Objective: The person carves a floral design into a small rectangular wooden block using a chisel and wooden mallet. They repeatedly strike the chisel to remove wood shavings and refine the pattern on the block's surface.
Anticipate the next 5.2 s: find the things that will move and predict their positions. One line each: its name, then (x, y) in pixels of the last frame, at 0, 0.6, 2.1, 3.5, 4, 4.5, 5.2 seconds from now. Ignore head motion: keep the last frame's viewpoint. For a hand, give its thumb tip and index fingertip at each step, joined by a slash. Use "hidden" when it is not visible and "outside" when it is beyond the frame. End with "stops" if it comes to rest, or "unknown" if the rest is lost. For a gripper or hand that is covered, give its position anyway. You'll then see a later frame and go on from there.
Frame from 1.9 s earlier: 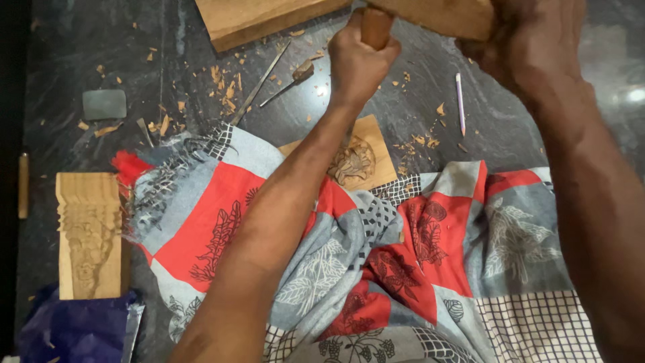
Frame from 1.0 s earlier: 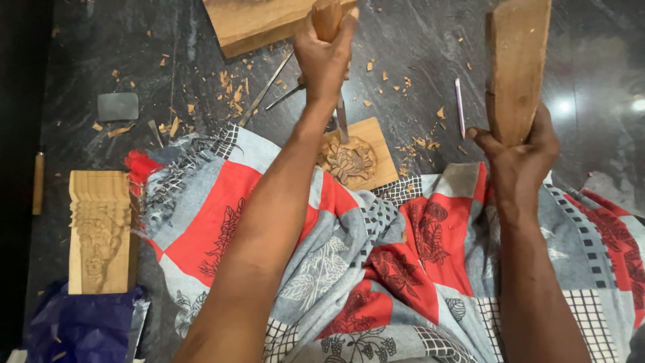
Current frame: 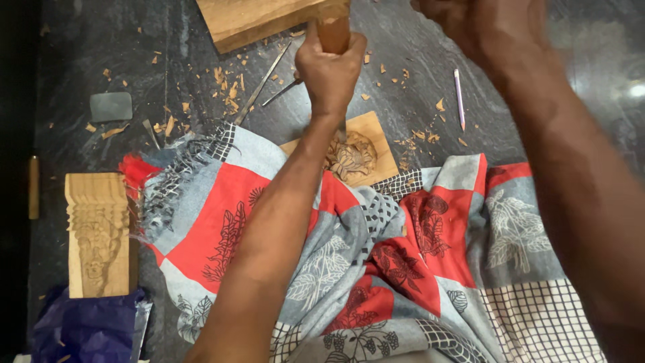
wooden-handled carving chisel: (337, 77) (353, 86) (446, 156) (445, 141) (443, 144) stops
flat wooden mallet: (521, 47) (525, 45) (618, 180) (575, 138) (576, 138) (583, 138) (594, 133)
left hand: (353, 34)/(341, 30) (350, 29)/(345, 37) (507, 158)/(496, 138) (488, 137)/(490, 117) (486, 140)/(487, 120) (480, 137)/(485, 121) (480, 134)/(485, 114)

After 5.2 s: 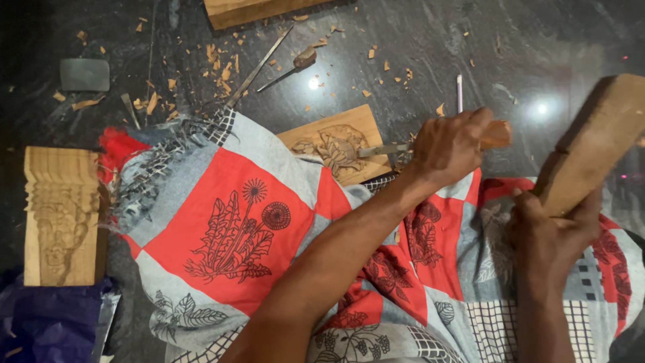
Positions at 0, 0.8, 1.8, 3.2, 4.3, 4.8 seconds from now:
wooden-handled carving chisel: (435, 143) (450, 148) (438, 134) (437, 130) (430, 125) (424, 123)
flat wooden mallet: (588, 153) (586, 152) (578, 154) (596, 135) (585, 106) (605, 96)
left hand: (476, 141)/(484, 122) (511, 154)/(507, 133) (505, 133)/(487, 106) (479, 126)/(483, 103) (467, 117)/(471, 96) (469, 120)/(467, 94)
right hand: (518, 193)/(545, 174) (521, 190)/(567, 169) (512, 189)/(546, 174) (522, 173)/(562, 151) (513, 161)/(549, 134) (526, 158)/(569, 133)

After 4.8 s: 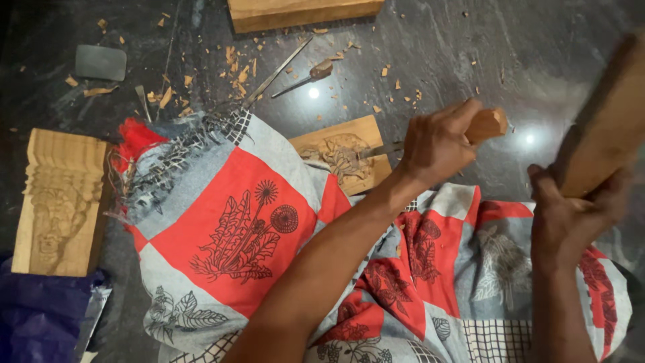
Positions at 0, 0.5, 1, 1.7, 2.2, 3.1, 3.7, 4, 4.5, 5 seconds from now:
wooden-handled carving chisel: (433, 138) (431, 125) (447, 132) (443, 136) (442, 132) (440, 131) (437, 128) (437, 127) (433, 123) (437, 129)
flat wooden mallet: (603, 126) (580, 133) (578, 146) (574, 148) (556, 128) (537, 122) (559, 111) (531, 116) (565, 101) (585, 123)
left hand: (476, 138)/(478, 113) (477, 125)/(485, 84) (507, 128)/(499, 101) (497, 130)/(493, 105) (486, 129)/(486, 103) (480, 123)/(482, 102) (477, 119)/(479, 99) (475, 119)/(478, 98) (483, 115)/(485, 91) (481, 116)/(486, 96)
right hand: (527, 178)/(568, 158) (515, 179)/(566, 150) (517, 183)/(543, 171) (514, 185)/(542, 170) (527, 169)/(563, 154) (518, 168)/(537, 142) (504, 163)/(528, 135) (509, 161)/(526, 136) (518, 157)/(551, 130) (525, 169)/(559, 155)

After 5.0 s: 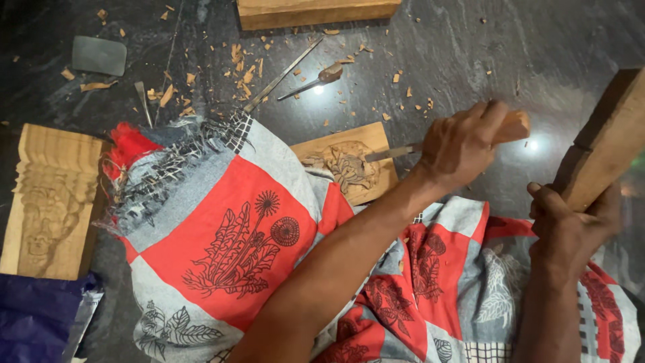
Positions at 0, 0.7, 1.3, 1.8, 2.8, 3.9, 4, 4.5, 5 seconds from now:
wooden-handled carving chisel: (447, 141) (443, 132) (444, 130) (445, 127) (359, 35) (346, 69) (346, 72) (374, 87) (468, 177)
flat wooden mallet: (603, 147) (586, 117) (553, 114) (565, 101) (513, 157) (451, 163) (449, 160) (449, 158) (566, 171)
left hand: (494, 132)/(502, 111) (487, 124)/(491, 101) (487, 120)/(490, 93) (486, 114)/(490, 86) (419, 9)/(399, 17) outside/(356, 26) outside/(353, 29) (418, 31)/(396, 42) (544, 201)/(530, 168)
right hand: (536, 189)/(572, 177) (527, 174)/(566, 147) (525, 168)/(554, 139) (544, 165)/(569, 149) (489, 194)/(504, 171) (439, 197)/(456, 181) (438, 197)/(456, 184) (439, 195)/(458, 184) (526, 201)/(523, 199)

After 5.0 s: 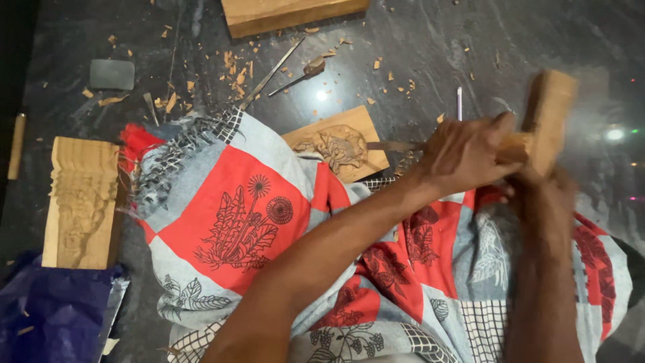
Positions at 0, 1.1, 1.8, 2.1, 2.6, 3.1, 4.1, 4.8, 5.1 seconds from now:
flat wooden mallet: (546, 131) (581, 151) (559, 168) (536, 171) (567, 161) (583, 161) (541, 172) (562, 172) (559, 171)
left hand: (522, 160)/(505, 129) (501, 149)/(489, 127) (487, 156)/(492, 141) (490, 154)/(492, 140) (487, 151)/(493, 136) (488, 149)/(491, 140) (479, 156)/(484, 146) (513, 165)/(510, 144) (492, 153)/(498, 129)
right hand: (511, 165)/(510, 164) (530, 183)/(547, 181) (504, 209)/(528, 190) (498, 210)/(527, 190) (512, 204)/(537, 186) (512, 203)/(549, 181) (497, 213)/(542, 185) (502, 208)/(540, 188) (499, 209)/(536, 185)

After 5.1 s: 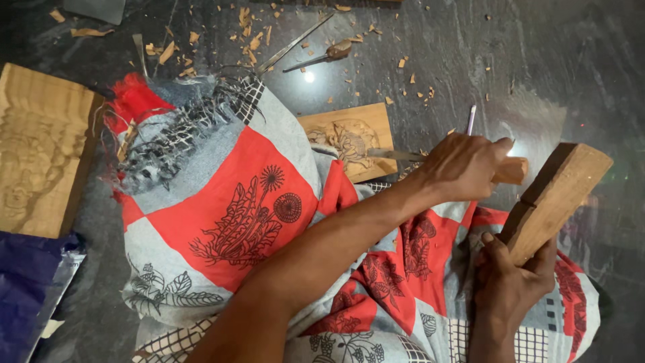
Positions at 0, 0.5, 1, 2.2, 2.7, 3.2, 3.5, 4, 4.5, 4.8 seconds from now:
wooden-handled carving chisel: (447, 162) (441, 168) (435, 174) (444, 167) (442, 171) (437, 174) (437, 168) (449, 161) (445, 156) (446, 149)
flat wooden mallet: (551, 208) (566, 216) (550, 229) (546, 226) (572, 232) (554, 230) (548, 228) (564, 230) (572, 228) (559, 187)
left hand: (487, 178)/(499, 156) (478, 186)/(486, 170) (478, 201)/(475, 184) (487, 182)/(488, 164) (482, 190)/(487, 172) (476, 196)/(479, 179) (481, 187)/(480, 170) (496, 179)/(501, 158) (491, 166)/(491, 146) (490, 154)/(491, 136)
right hand: (489, 234)/(526, 217) (492, 239)/(534, 227) (476, 258)/(543, 240) (482, 251)/(526, 230) (492, 253)/(542, 243) (485, 256)/(541, 243) (479, 255)/(542, 238) (494, 252)/(539, 240) (500, 253)/(549, 240) (520, 227)/(577, 209)

